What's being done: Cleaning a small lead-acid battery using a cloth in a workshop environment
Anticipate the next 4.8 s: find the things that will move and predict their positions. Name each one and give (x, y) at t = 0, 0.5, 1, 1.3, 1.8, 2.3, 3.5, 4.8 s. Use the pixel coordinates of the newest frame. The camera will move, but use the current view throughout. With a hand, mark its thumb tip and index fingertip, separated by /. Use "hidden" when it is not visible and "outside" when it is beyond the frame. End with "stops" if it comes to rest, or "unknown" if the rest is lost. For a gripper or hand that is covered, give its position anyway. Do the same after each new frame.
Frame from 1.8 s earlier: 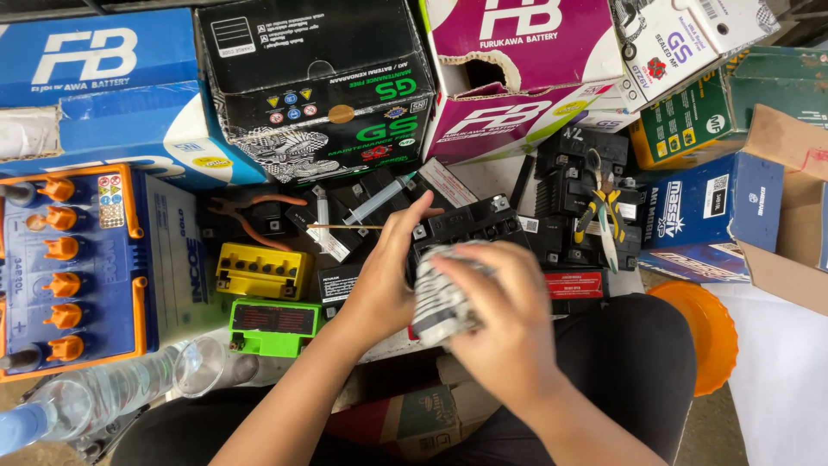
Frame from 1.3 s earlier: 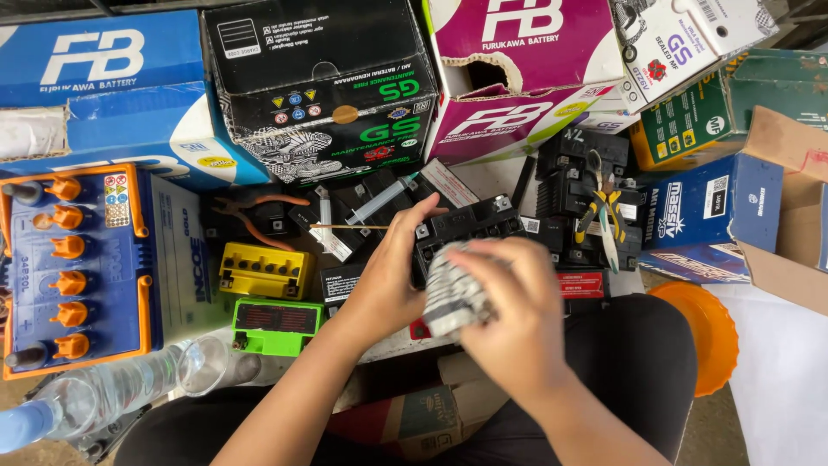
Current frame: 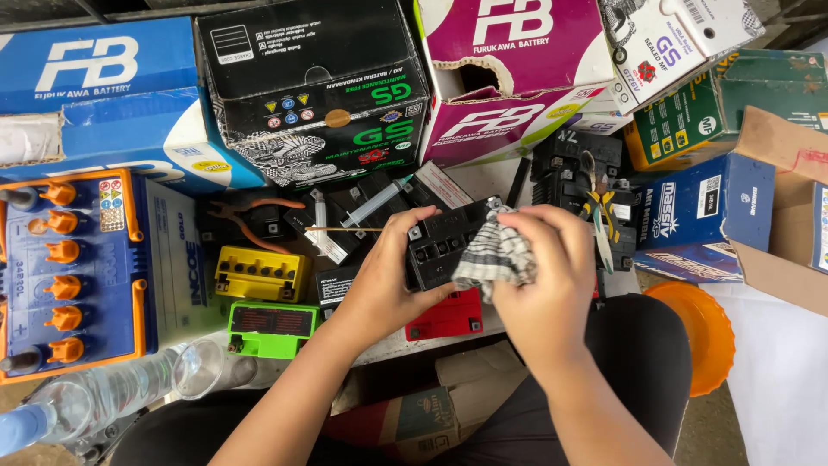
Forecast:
black and white checked cloth: (498, 254) (475, 271) (445, 291) (440, 285) (517, 255) (472, 277) (482, 271) (522, 259)
right hand: (510, 262)/(497, 221) (480, 289)/(470, 241) (466, 295)/(440, 262) (458, 288)/(436, 258) (538, 250)/(526, 223) (481, 294)/(476, 246) (497, 274)/(482, 244) (529, 255)/(520, 224)

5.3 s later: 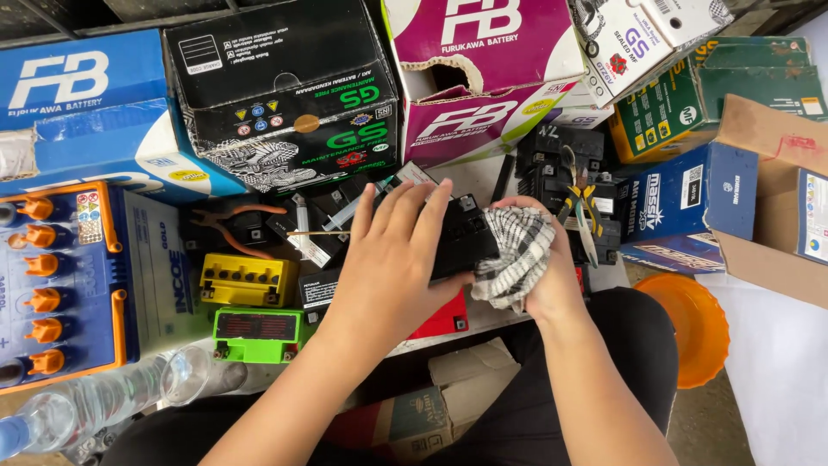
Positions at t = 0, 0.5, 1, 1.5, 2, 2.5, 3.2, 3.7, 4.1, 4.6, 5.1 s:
small black lead-acid battery: (441, 241) (439, 240) (424, 246) (419, 249) (441, 240) (428, 244) stops
black and white checked cloth: (514, 256) (510, 251) (485, 260) (492, 261) (516, 253) (498, 258) (440, 248) (439, 223) (511, 209) (452, 242) (515, 210)
left hand: (466, 281)/(444, 187) (463, 279)/(449, 195) (446, 281)/(422, 199) (429, 288)/(382, 206) (445, 285)/(400, 204) (435, 290)/(392, 211) (422, 295)/(400, 221) (433, 298)/(402, 223) (431, 297)/(403, 222) (430, 298)/(402, 225) (426, 298)/(396, 226)
right hand: (502, 227)/(495, 210) (491, 219)/(490, 205) (455, 251)/(471, 213) (483, 222)/(471, 204) (497, 217)/(492, 196) (486, 237)/(488, 206) (455, 281)/(421, 216) (418, 223)/(426, 181) (483, 204)/(500, 172) (429, 239)/(434, 210) (504, 200)/(505, 180)

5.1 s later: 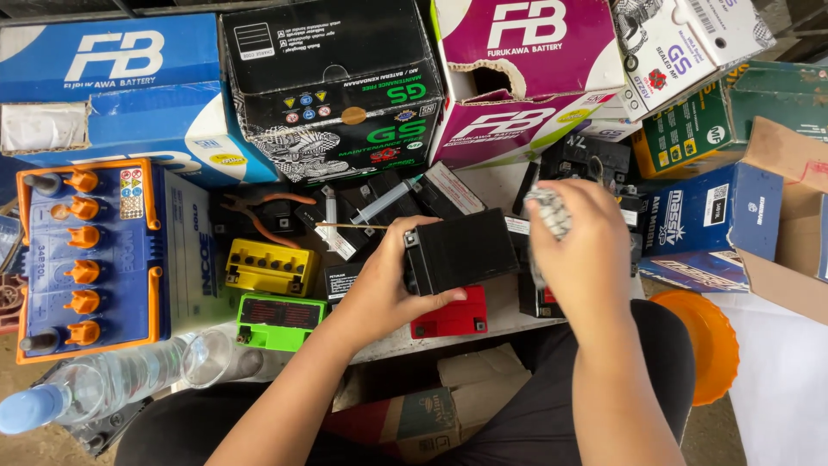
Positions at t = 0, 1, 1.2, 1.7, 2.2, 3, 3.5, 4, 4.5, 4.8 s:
black and white checked cloth: (549, 217) (508, 257) (468, 286) (486, 284) (477, 282) (501, 253) (503, 252) (516, 248) (519, 243) (520, 238)
right hand: (538, 207)/(541, 188) (497, 253)/(505, 225) (448, 289)/(459, 258) (469, 272)/(472, 248) (474, 278)/(476, 249) (483, 250)/(485, 218) (482, 247)/(489, 214) (500, 236)/(500, 205) (509, 218)/(503, 197) (512, 215)/(505, 194)

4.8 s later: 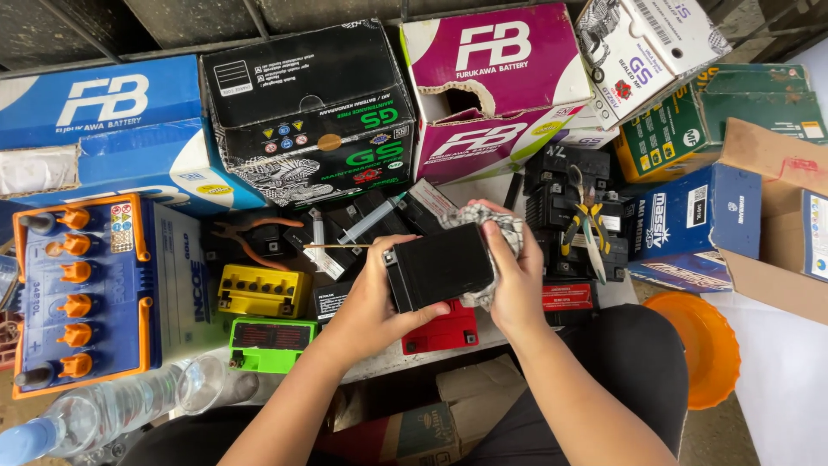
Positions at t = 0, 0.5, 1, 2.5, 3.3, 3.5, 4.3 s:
small black lead-acid battery: (440, 267) (415, 269) (389, 261) (406, 283) (373, 264) (383, 256) (433, 253)
black and white checked cloth: (497, 245) (473, 257) (451, 285) (462, 276) (469, 321) (512, 280) (504, 260)
left hand: (442, 311)/(408, 243) (421, 292)/(390, 239) (339, 237)/(400, 244) (369, 269)/(420, 261) (338, 247)/(370, 238) (367, 260)/(351, 233) (445, 292)/(397, 225)
right hand: (487, 223)/(481, 202) (473, 235)/(467, 205) (437, 292)/(435, 254) (453, 285)/(445, 260) (452, 328)/(444, 303) (507, 270)/(492, 250) (501, 242)/(497, 227)

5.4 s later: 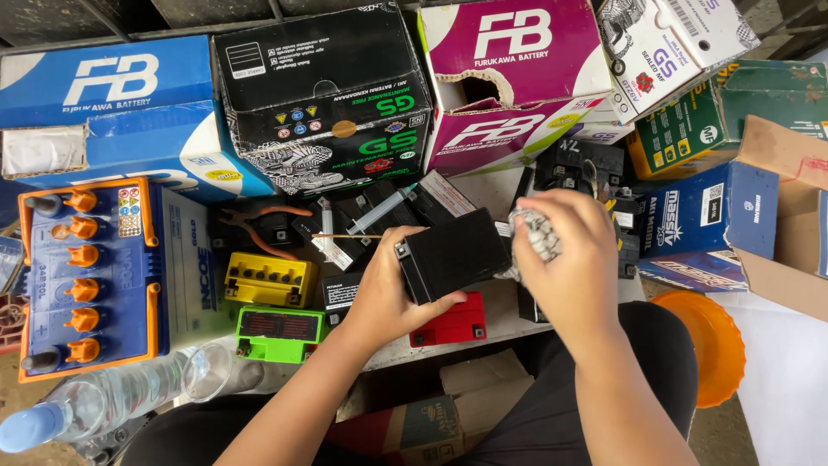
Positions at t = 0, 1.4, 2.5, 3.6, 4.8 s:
black and white checked cloth: (533, 237) (489, 265) (513, 250) (514, 242) (513, 243)
right hand: (529, 221)/(525, 203) (475, 259)/(469, 238) (501, 238)/(503, 217) (508, 214)/(499, 198) (506, 215)/(499, 199)

